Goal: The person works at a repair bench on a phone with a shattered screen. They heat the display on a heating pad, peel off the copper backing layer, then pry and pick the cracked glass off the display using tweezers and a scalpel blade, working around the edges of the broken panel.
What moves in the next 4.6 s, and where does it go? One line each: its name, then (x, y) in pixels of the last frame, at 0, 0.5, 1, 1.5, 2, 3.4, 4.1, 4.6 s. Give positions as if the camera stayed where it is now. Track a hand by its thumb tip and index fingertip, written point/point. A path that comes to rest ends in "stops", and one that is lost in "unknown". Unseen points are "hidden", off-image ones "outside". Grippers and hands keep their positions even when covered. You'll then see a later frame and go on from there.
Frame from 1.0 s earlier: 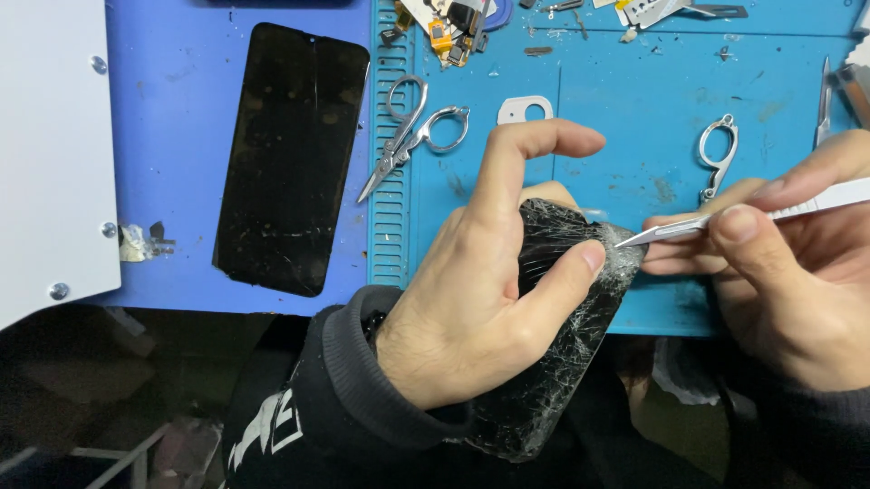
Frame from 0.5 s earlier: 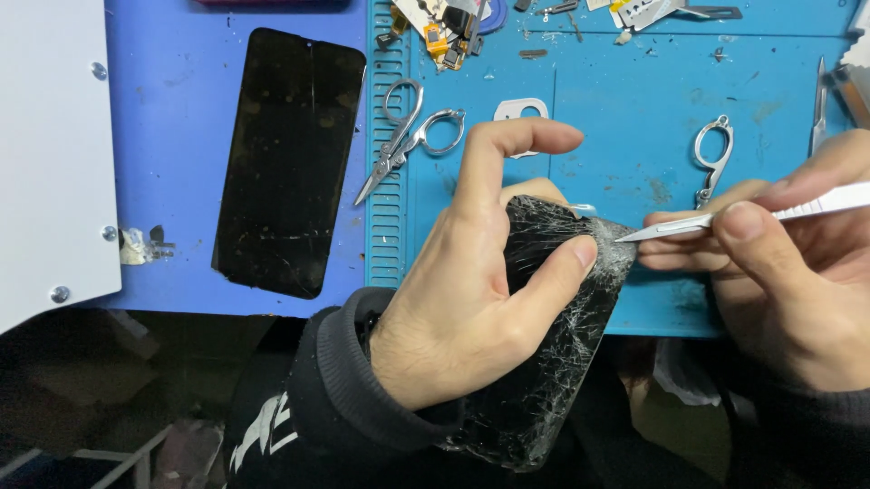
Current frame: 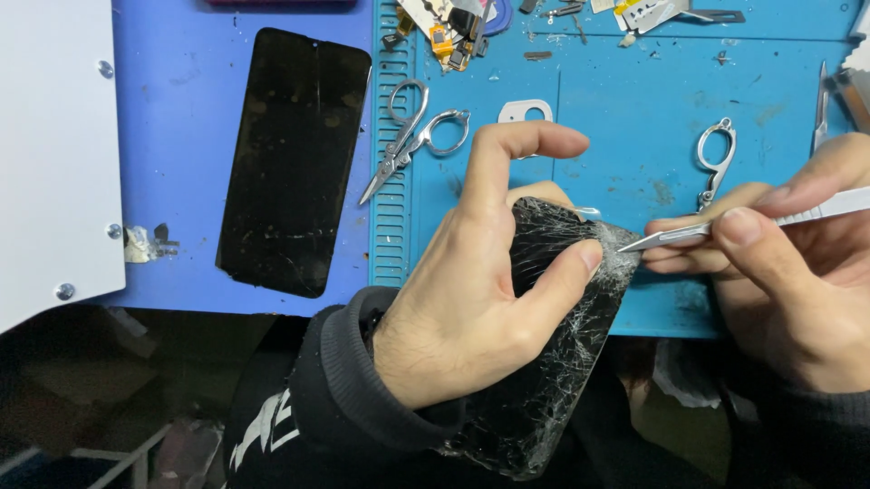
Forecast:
silver scalpel: (780, 220) (782, 216) (795, 205) (780, 213) (781, 211) (787, 213) (783, 221) (782, 211)
left hand: (590, 258)/(567, 158) (593, 258)/(567, 161) (596, 256)/(571, 151) (598, 259)/(578, 163) (603, 262)/(581, 161) (597, 262)/(578, 161) (597, 263)/(576, 165) (603, 263)/(584, 159)
right hand: (745, 211)/(773, 195) (737, 211)/(775, 184) (771, 196)/(799, 174) (745, 205)/(776, 178) (748, 202)/(778, 201) (752, 203)/(782, 184) (742, 214)/(779, 188) (740, 199)/(773, 173)

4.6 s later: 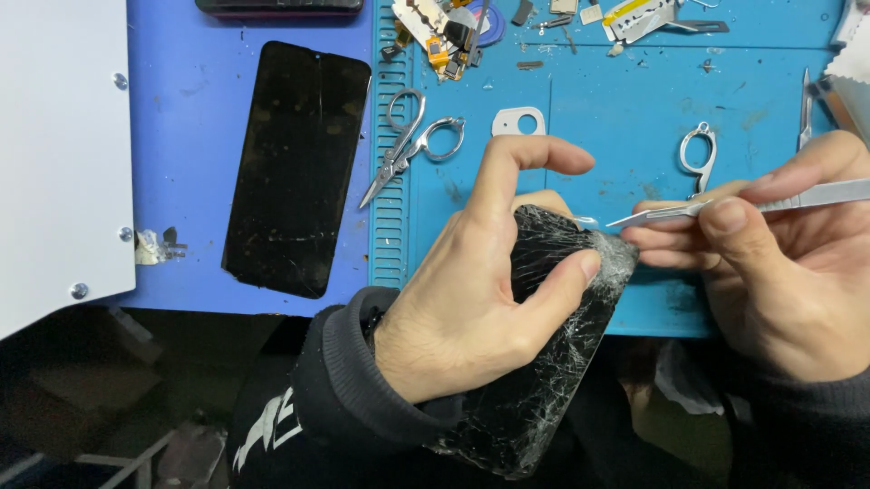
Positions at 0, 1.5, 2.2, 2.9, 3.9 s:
silver scalpel: (771, 205) (775, 218) (805, 197) (773, 196) (769, 202)
right hand: (730, 195)/(761, 168) (727, 211)/(765, 195) (773, 188)/(806, 162) (731, 192)/(749, 191) (720, 194)/(747, 185)

